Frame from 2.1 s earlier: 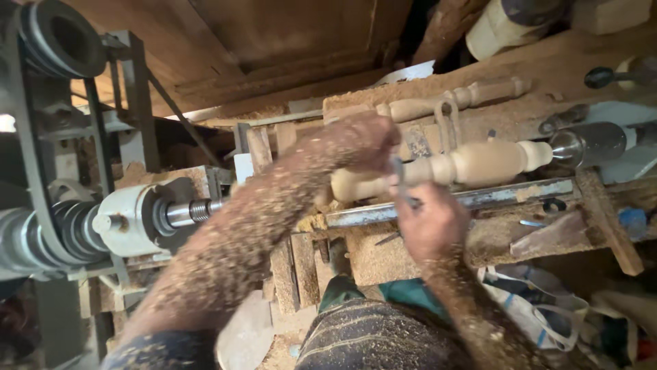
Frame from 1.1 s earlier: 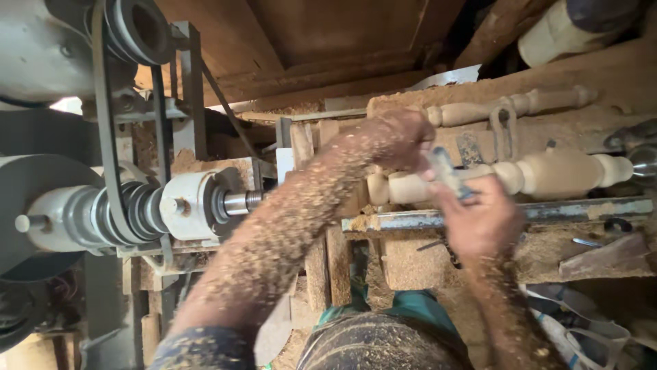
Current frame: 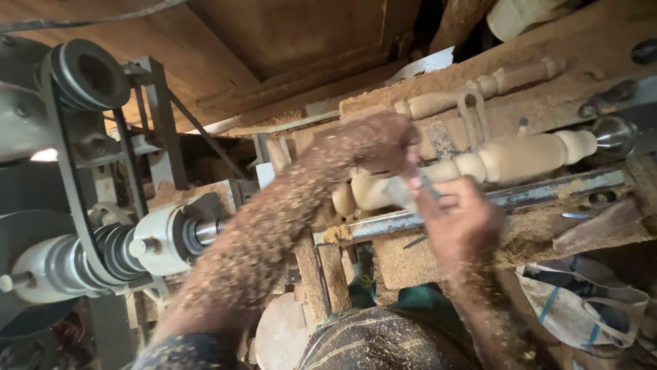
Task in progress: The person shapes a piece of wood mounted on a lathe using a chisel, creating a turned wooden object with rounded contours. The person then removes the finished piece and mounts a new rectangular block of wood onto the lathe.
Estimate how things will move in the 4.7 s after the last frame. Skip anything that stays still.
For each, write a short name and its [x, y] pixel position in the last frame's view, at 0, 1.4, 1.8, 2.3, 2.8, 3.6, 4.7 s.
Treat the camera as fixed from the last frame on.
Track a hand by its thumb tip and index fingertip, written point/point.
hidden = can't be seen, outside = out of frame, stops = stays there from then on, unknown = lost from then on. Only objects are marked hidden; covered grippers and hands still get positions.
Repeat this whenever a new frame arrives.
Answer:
grey sandpaper piece: [411, 189] [400, 183] [433, 177] [403, 185] [441, 173] [386, 192] [430, 171]
left hand: [414, 187]/[402, 169] [384, 217]/[395, 176] [405, 212]/[420, 168] [388, 223]/[394, 173] [415, 224]/[420, 169] [378, 230]/[380, 180] [406, 197]/[415, 169]
right hand: [415, 185]/[436, 190] [406, 213]/[402, 189] [428, 205]/[427, 182] [404, 199]/[405, 180] [432, 205]/[432, 183] [395, 204]/[393, 189] [431, 181]/[427, 166]

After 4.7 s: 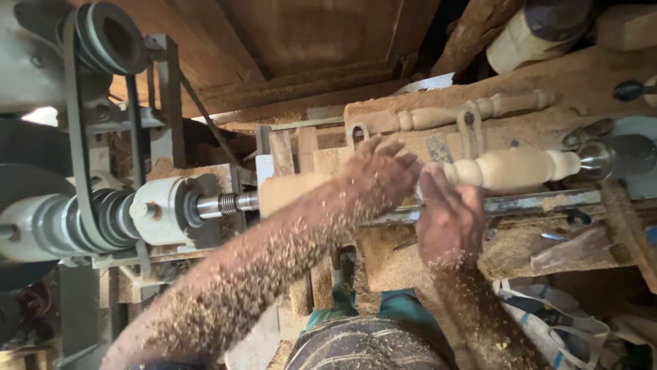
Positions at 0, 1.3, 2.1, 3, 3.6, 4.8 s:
grey sandpaper piece: [426, 177] [360, 179] [353, 187] [342, 212] [368, 192] [386, 187]
left hand: [402, 198]/[412, 174] [344, 182]/[343, 165] [339, 172]/[339, 162] [325, 202]/[333, 193] [352, 174]/[353, 168] [378, 182]/[381, 172]
right hand: [426, 187]/[424, 172] [349, 193]/[365, 198] [338, 197]/[356, 205] [342, 214]/[345, 206] [359, 190]/[369, 193] [382, 195]/[399, 204]

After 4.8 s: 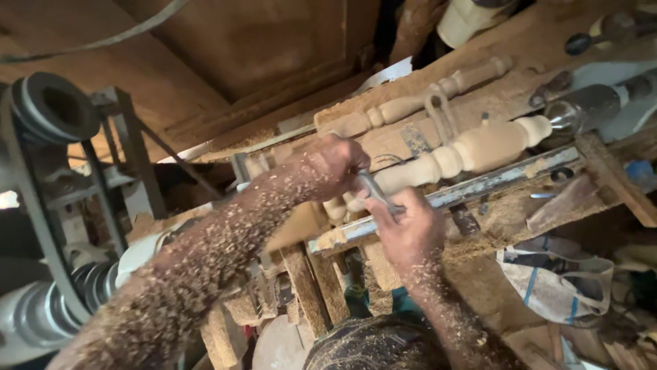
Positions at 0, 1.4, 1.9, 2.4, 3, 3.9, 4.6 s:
turned wooden spindle: [400, 178] [400, 178] [400, 178] [400, 178] [384, 178] [387, 179] [376, 170]
right hand: [370, 197]/[389, 203] [585, 208]/[592, 209] [592, 189]/[598, 193] [575, 154]/[574, 149] [516, 75]/[527, 83] [506, 77]/[519, 85] [485, 71]/[489, 69]

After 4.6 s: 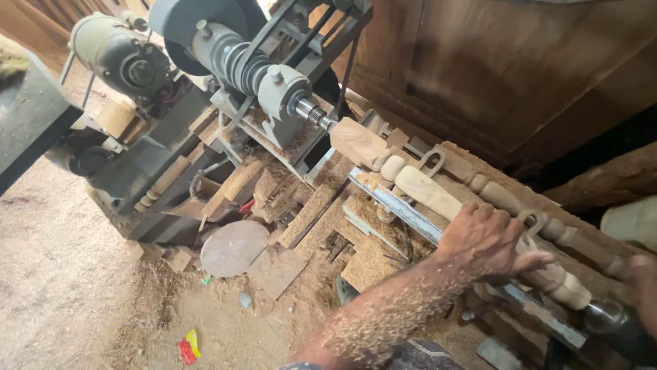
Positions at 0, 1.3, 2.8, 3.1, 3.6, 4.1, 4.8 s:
turned wooden spindle: [443, 203] [455, 207] [432, 141] [248, 264] [279, 230] [339, 159] [320, 169]
rectangular wood block: [313, 211] [313, 211] [313, 211] [313, 211] [313, 211] [313, 211] [344, 190]
left hand: [543, 262]/[510, 225] [472, 203]/[448, 210] [431, 128]/[389, 73] [247, 213]/[279, 229] [285, 279]/[278, 257] [326, 201]/[323, 201] [311, 250]/[295, 242]
right hand: [617, 271]/[622, 276] [616, 276]/[638, 284] [544, 302]/[614, 257] [314, 369]/[315, 290] [261, 318]/[270, 306] [331, 333]/[341, 333] [357, 336]/[373, 324]

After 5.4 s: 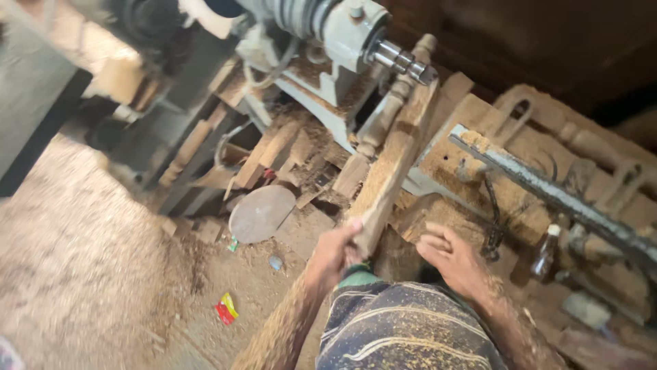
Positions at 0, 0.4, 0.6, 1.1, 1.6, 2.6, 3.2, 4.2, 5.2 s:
rectangular wood block: [392, 164] [386, 233] [372, 247] [509, 114] outside [530, 134] [526, 134] [523, 133] [573, 159]
left hand: [357, 226]/[361, 234] [345, 347]/[338, 322] [353, 335]/[327, 308] [368, 199]/[339, 163] [443, 135]/[418, 111] [479, 121]/[464, 101] [472, 110]/[466, 95] [461, 105]/[465, 93] [494, 152]/[504, 109]
right hand: [421, 248]/[426, 225] [365, 252]/[359, 241] [360, 289]/[349, 239] [562, 203]/[560, 115] [655, 174]/outside [580, 191]/[585, 143] [574, 194]/[587, 148] [587, 206]/[599, 144] [546, 197]/[577, 145]

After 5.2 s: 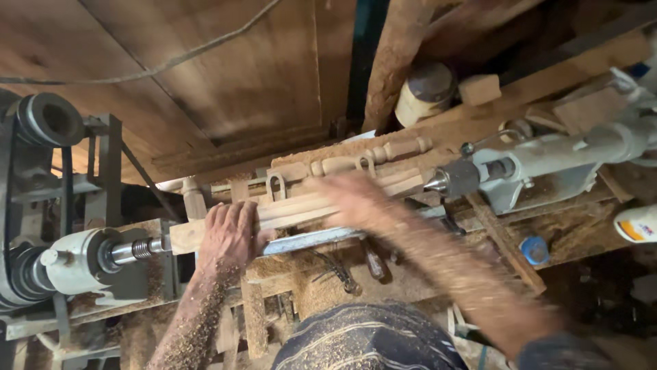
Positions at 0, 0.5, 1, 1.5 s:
rectangular wood block: [296, 210] [303, 208] [298, 210] [313, 212]
left hand: [271, 229]/[251, 200] [268, 229]/[246, 198] [366, 204]/[346, 177] [346, 210]/[340, 175]
right hand: [327, 224]/[308, 185] [413, 205]/[406, 170] [406, 205]/[401, 173] [437, 178]/[447, 144]

